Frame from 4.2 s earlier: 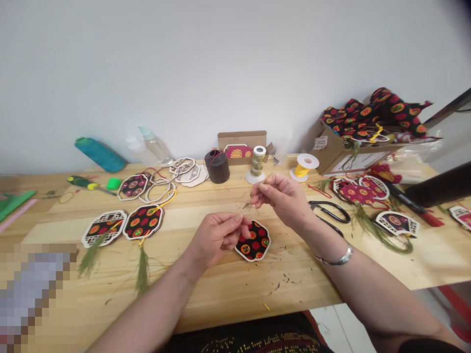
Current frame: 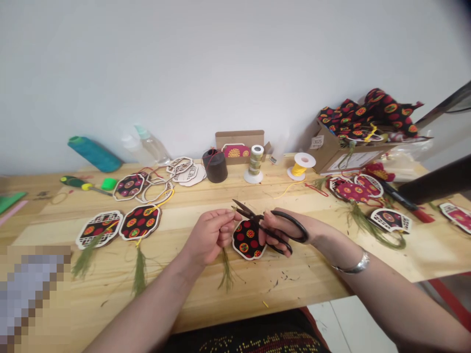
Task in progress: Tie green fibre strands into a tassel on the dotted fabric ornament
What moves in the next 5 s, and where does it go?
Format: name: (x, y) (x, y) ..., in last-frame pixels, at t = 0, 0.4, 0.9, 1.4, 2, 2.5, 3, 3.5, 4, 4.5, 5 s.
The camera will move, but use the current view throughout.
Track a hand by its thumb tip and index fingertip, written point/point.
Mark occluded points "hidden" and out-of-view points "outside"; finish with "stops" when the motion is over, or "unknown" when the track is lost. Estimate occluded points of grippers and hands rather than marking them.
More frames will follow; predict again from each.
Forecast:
black scissors: (271, 226) (269, 223) (272, 223) (305, 274) (323, 202) (327, 208) stops
left hand: (238, 213)/(240, 219) (239, 214)/(241, 221) (232, 210)/(233, 214) (224, 206)/(223, 207) (228, 207)/(227, 210) (229, 207)/(229, 210) (231, 207)/(230, 211) (231, 206)/(231, 211) (237, 209)/(237, 215) (234, 206)/(234, 211) (234, 207)/(232, 214)
right hand: (264, 214)/(265, 248) (261, 214)/(268, 244) (264, 222)/(271, 243) (302, 296)/(314, 276) (308, 203)/(308, 202) (247, 223)/(242, 225) (244, 223)/(244, 226) (253, 193)/(255, 198) (241, 223)/(240, 225) (240, 226)/(240, 230) (240, 227)/(240, 231)

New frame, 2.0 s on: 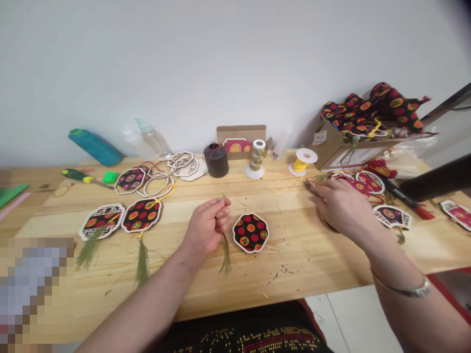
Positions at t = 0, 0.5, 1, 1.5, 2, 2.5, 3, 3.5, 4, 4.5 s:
left hand: (228, 201)/(228, 204) (230, 201)/(229, 204) (231, 201)/(231, 205) (232, 200)/(231, 205) (237, 203)/(238, 209) (234, 201)/(235, 205) (235, 201)/(233, 209) (235, 203)/(239, 214) (241, 206)/(244, 216) (240, 203)/(241, 212)
right hand: (309, 198)/(309, 197) (247, 217)/(242, 219) (244, 217)/(244, 220) (254, 188)/(255, 193) (242, 217)/(241, 219) (241, 220)/(240, 224) (241, 220)/(241, 225) (240, 203)/(243, 206) (242, 202)/(245, 206) (242, 222)/(243, 220)

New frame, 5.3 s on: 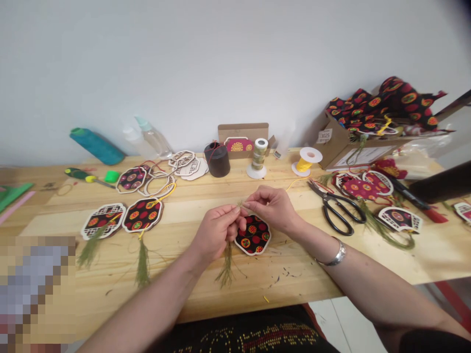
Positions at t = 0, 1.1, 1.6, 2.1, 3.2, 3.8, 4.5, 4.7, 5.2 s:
green fibre strand bundle: (229, 252) (229, 252) (225, 242) (226, 243) (227, 244) (228, 249) stops
left hand: (244, 208)/(246, 216) (246, 210)/(247, 222) (230, 198)/(231, 208) (232, 199)/(234, 207) (234, 200)/(236, 208) (243, 209)/(244, 223) (243, 208)/(246, 219) (243, 209)/(245, 220) (248, 214)/(252, 224)
right hand: (245, 203)/(247, 205) (245, 207)/(242, 202) (235, 226)/(227, 210) (239, 224)/(245, 236) (239, 221)/(239, 230) (243, 207)/(242, 206) (244, 207)/(244, 210) (244, 207)/(241, 207) (244, 209)/(246, 212)

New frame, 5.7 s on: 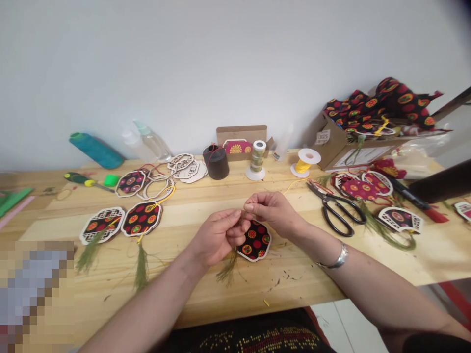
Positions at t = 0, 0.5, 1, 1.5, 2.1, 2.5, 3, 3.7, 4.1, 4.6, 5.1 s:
green fibre strand bundle: (233, 256) (232, 255) (233, 255) (231, 248) (249, 201) (256, 199) (236, 217) (236, 231) (236, 235) (235, 247) (234, 255)
left hand: (245, 212)/(252, 219) (246, 213)/(247, 221) (248, 215)/(249, 223) (247, 215)/(252, 220) (239, 209)/(246, 208) (252, 219)/(260, 223) (244, 212)/(242, 224) (237, 207)/(241, 213) (238, 208)/(240, 217) (238, 206)/(236, 217) (246, 217)/(248, 227)
right hand: (245, 206)/(248, 212) (244, 205)/(243, 207) (244, 212)/(244, 212) (247, 203)/(251, 206) (270, 182)/(273, 188) (266, 181)/(270, 187) (246, 230)/(244, 238) (244, 265)/(242, 275) (242, 275)/(238, 287) (255, 217)/(251, 216) (258, 195)/(260, 201)

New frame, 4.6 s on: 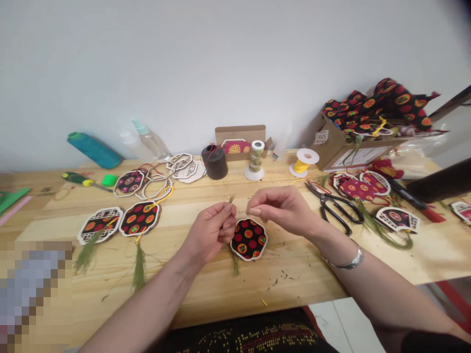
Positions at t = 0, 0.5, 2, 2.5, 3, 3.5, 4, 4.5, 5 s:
green fibre strand bundle: (233, 247) (232, 255) (230, 257) (231, 258) (232, 259) (227, 249) (225, 243) (227, 248) (225, 247)
black scissors: (332, 205) (332, 205) (320, 219) (281, 238) (272, 231) (280, 234) (328, 213) (338, 213) (338, 213)
left hand: (236, 206)/(234, 217) (245, 217)/(247, 227) (238, 210)/(240, 216) (237, 211)/(241, 217) (240, 215)/(245, 222) (227, 204)/(229, 208) (221, 200)/(222, 203) (225, 203)/(227, 205) (225, 202)/(228, 206)
right hand: (253, 217)/(249, 216) (256, 195)/(258, 201) (315, 228)/(313, 220) (274, 226)/(275, 256) (266, 221)/(265, 247) (269, 248)/(286, 251) (330, 220)/(332, 221) (303, 195)/(301, 197) (271, 184)/(278, 192)

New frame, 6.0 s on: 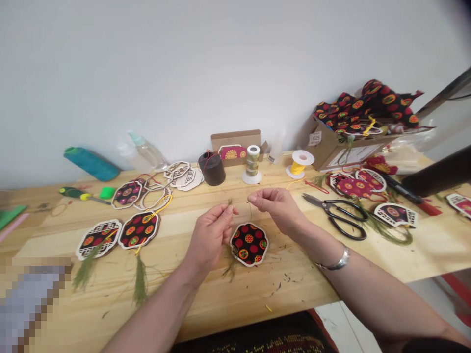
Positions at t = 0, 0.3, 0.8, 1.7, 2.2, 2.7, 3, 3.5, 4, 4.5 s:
green fibre strand bundle: (230, 253) (232, 254) (233, 257) (229, 249) (229, 253) (230, 255) (230, 255) (227, 256) (229, 257) (231, 263)
left hand: (236, 207)/(238, 214) (238, 211)/(242, 218) (243, 215)/(247, 223) (233, 207)/(238, 210) (238, 209)/(242, 218) (237, 210)/(246, 210) (238, 210)/(243, 214) (234, 208)/(238, 213) (245, 215)/(248, 228) (248, 220)/(257, 225)
right hand: (249, 198)/(253, 205) (246, 200)/(250, 207) (255, 198)/(245, 183) (257, 193)/(256, 198) (242, 216)/(242, 221) (241, 217)/(244, 225) (240, 218)/(240, 218) (249, 194)/(245, 194) (241, 220)/(236, 212) (243, 214)/(251, 219)

